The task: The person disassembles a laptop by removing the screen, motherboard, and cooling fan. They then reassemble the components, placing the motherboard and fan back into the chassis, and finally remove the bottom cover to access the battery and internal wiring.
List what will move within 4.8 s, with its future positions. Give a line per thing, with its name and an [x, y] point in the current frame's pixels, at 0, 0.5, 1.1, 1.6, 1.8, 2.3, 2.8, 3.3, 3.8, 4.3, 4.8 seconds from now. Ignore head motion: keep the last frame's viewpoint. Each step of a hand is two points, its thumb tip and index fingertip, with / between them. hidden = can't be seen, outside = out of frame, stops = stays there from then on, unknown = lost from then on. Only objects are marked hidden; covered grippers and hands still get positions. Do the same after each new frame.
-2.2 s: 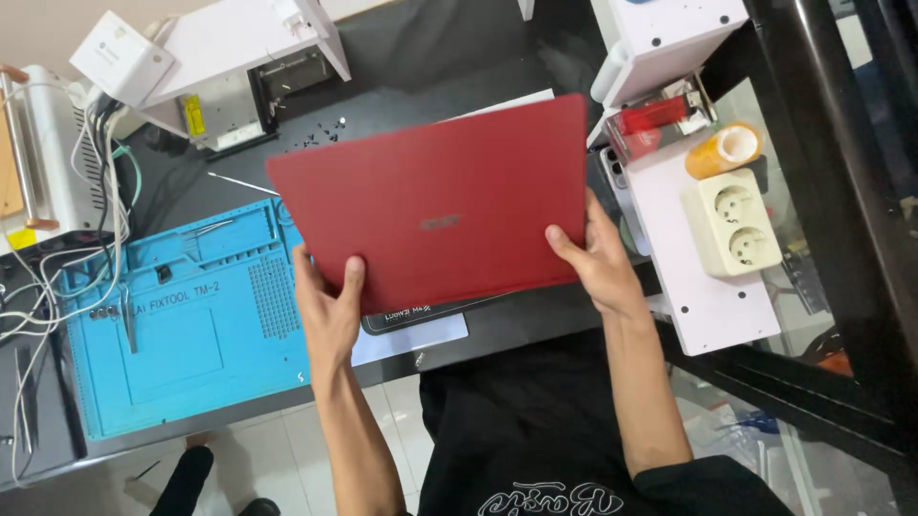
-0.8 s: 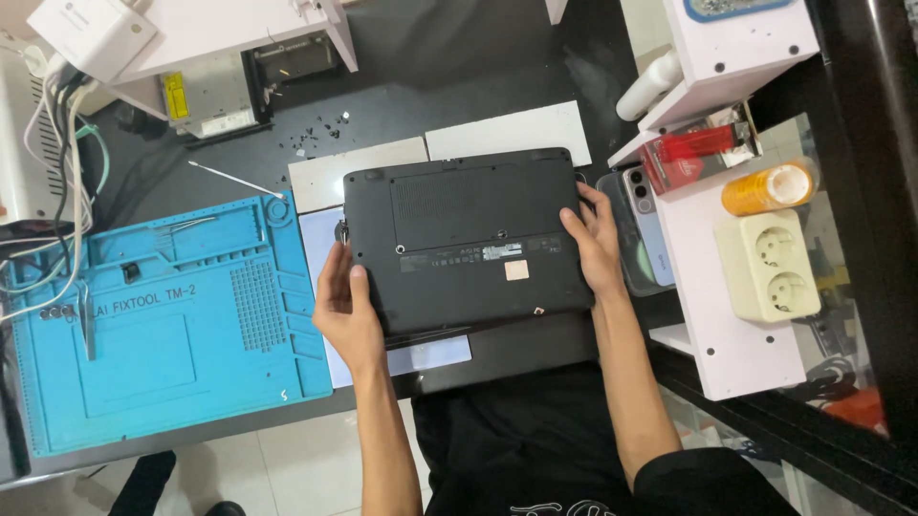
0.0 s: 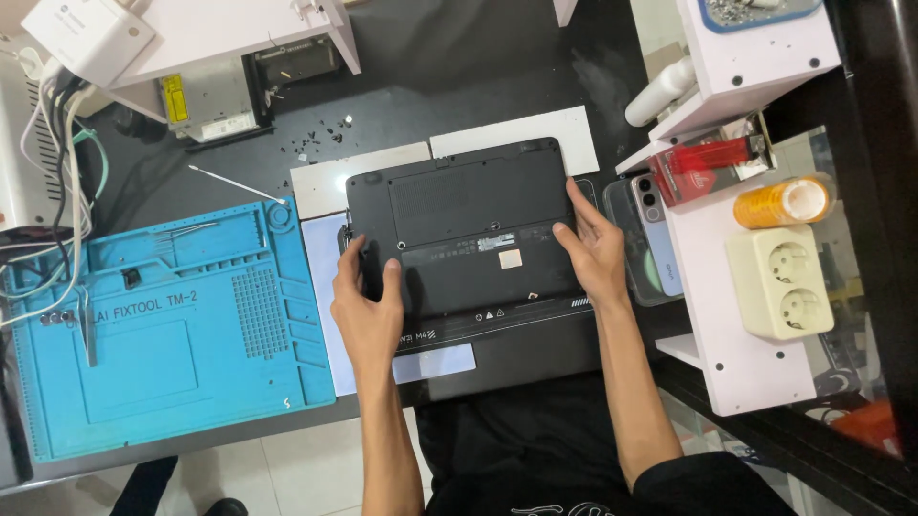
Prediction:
black-handled screwdriver: [344, 238] [344, 238] [343, 281] [330, 278] stops
left hand: [393, 263]/[358, 236] [384, 264]/[364, 241] [346, 295]/[336, 296] [339, 292]/[326, 291] [337, 261]/[316, 251] [496, 120]/[494, 91] [485, 96]/[485, 94] [469, 75]/[471, 89] [308, 127]/[299, 129] [255, 127]/[255, 117] [468, 226]/[461, 192]
right hand: [556, 229]/[569, 182] [562, 224]/[567, 186] [553, 223]/[550, 202] [554, 213]/[532, 188] [554, 212]/[530, 192] [553, 212]/[531, 191] [554, 210]/[533, 189] [552, 211]/[531, 191] [550, 212]/[529, 193] [549, 214]/[528, 194] [530, 207]/[563, 144]

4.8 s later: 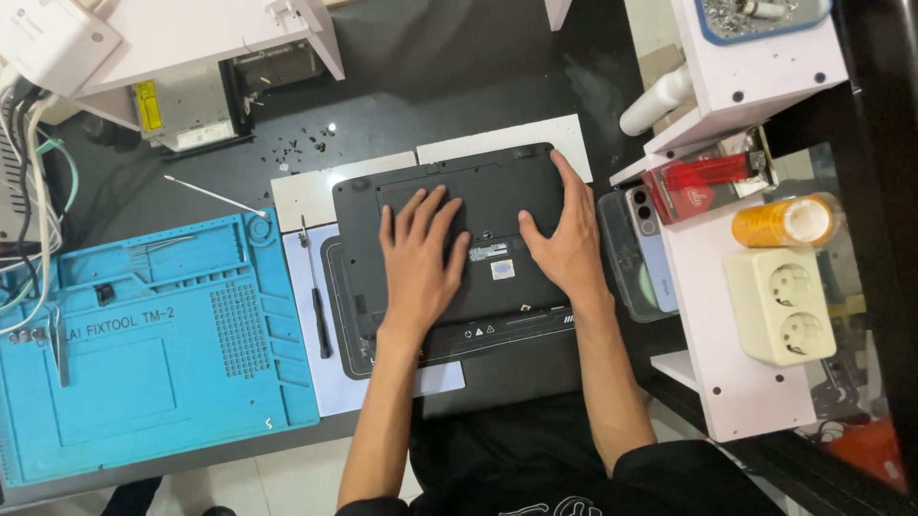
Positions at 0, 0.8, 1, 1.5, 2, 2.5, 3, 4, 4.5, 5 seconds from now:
thin metal pry tool: [215, 195] [215, 195] [215, 195] [214, 201] [197, 183] [416, 126] [469, 114] [492, 116] [439, 108] [190, 218]
left hand: [462, 236]/[454, 201] [483, 236]/[477, 201] [384, 210]/[389, 192] [203, 206]/[209, 194] [177, 196]/[187, 178] [438, 141]/[437, 137] [486, 134]/[485, 138] [497, 125]/[495, 138] [453, 126]/[452, 137] [174, 230]/[179, 220]
right hand: [526, 215]/[560, 152] [523, 188]/[535, 143] [521, 190]/[532, 147] [520, 190]/[528, 156] [526, 186]/[537, 151] [540, 178]/[553, 144] [573, 174]/[557, 147] [542, 178]/[552, 149] [518, 185]/[545, 145] [508, 191]/[533, 155]

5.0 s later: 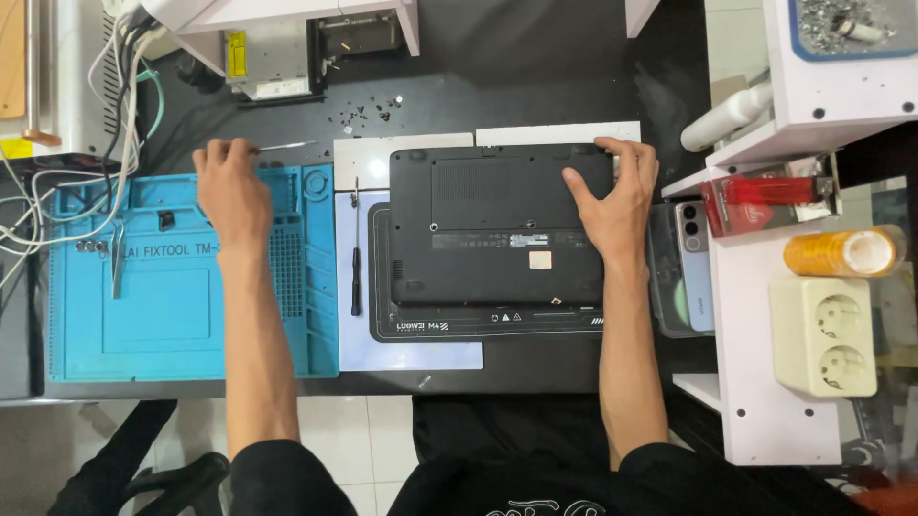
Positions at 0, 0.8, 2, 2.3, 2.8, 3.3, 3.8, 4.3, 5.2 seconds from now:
black access panel with foil lining: [509, 193] [509, 193] [519, 191] [520, 191] [524, 186] [541, 145] [541, 128] [557, 76] [541, 14]
left hand: [247, 157]/[253, 149] [428, 196]/[415, 163] [531, 171]/[499, 148] [533, 154]/[499, 150] [532, 146]/[504, 148] [506, 146]/[485, 147] [531, 164]/[523, 157] [498, 138]/[493, 127] [490, 138]/[488, 123]
right hand: [566, 175]/[598, 142] [601, 160]/[620, 139] [605, 127]/[612, 140] [605, 127]/[609, 144] [605, 123]/[608, 143] [661, 129]/[608, 152] [644, 134]/[611, 140] [625, 90]/[611, 96] [600, 39]/[627, 14]

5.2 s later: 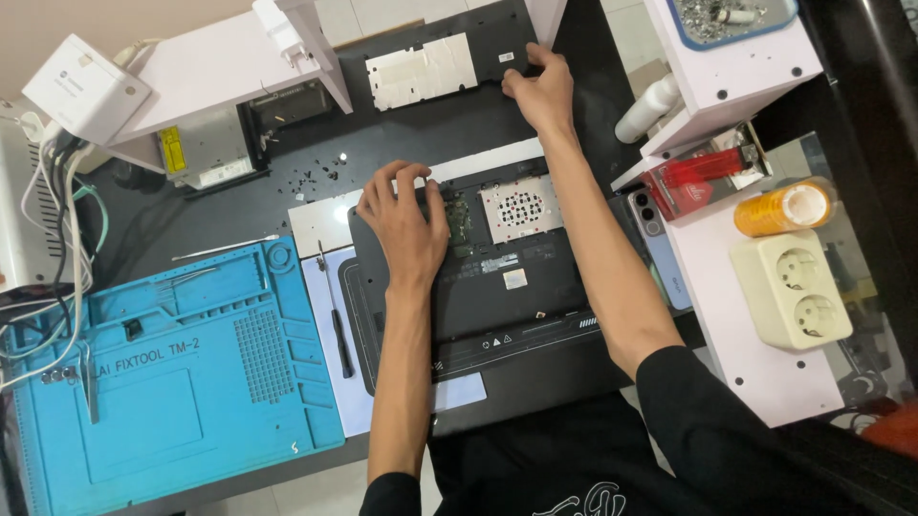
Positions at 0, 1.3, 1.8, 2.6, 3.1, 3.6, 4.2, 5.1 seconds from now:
black access panel with foil lining: [452, 62] [447, 80] stops
left hand: [431, 187]/[426, 175] [396, 209]/[379, 193] [396, 208]/[380, 192] [453, 214]/[450, 201] [477, 223]/[476, 206] stops
right hand: [511, 71]/[530, 44] [523, 178]/[518, 153] [522, 177]/[522, 152] [548, 173]/[529, 151] [543, 171]/[556, 172] [548, 178]/[557, 173] [548, 191]/[559, 186] [553, 190]/[566, 180]

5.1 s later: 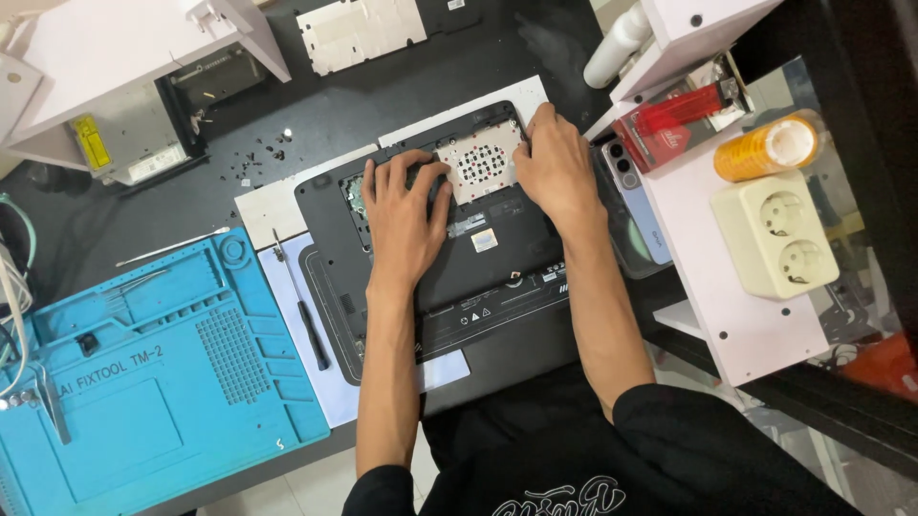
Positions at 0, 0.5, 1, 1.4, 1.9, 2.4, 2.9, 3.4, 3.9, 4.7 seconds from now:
left hand: [445, 187]/[443, 170] [445, 186]/[443, 170] [444, 185]/[442, 170] [451, 194]/[446, 182] [450, 195]/[448, 188] [400, 183]/[402, 159] [362, 176]/[347, 159] [360, 175]/[345, 159] [360, 174]/[342, 158] [346, 180]/[295, 190]
right hand: [524, 145]/[537, 133] [533, 156]/[537, 126] [499, 155]/[505, 124] [523, 182]/[544, 161] [521, 158]/[536, 162] [474, 153]/[470, 122] [438, 147]/[433, 126] [440, 148]/[432, 126] [397, 175]/[362, 153] [368, 175]/[366, 156]

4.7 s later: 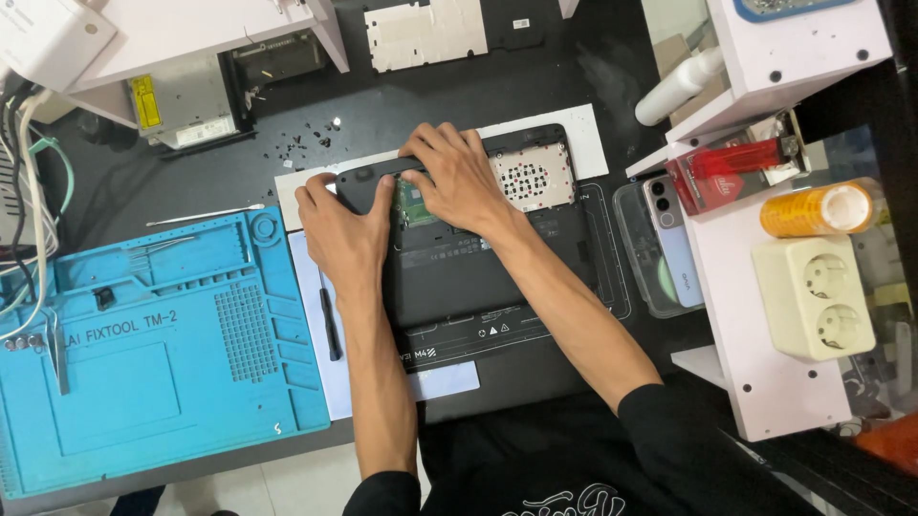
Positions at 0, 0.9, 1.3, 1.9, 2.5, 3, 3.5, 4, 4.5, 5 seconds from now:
right hand: [406, 177]/[407, 158] [403, 180]/[409, 152] [402, 180]/[409, 155] [403, 177]/[409, 153] [400, 177]/[405, 153] [398, 179]/[406, 154] [403, 204]/[404, 156] [401, 202]/[403, 151] [410, 198]/[412, 139] [562, 141]/[582, 134]

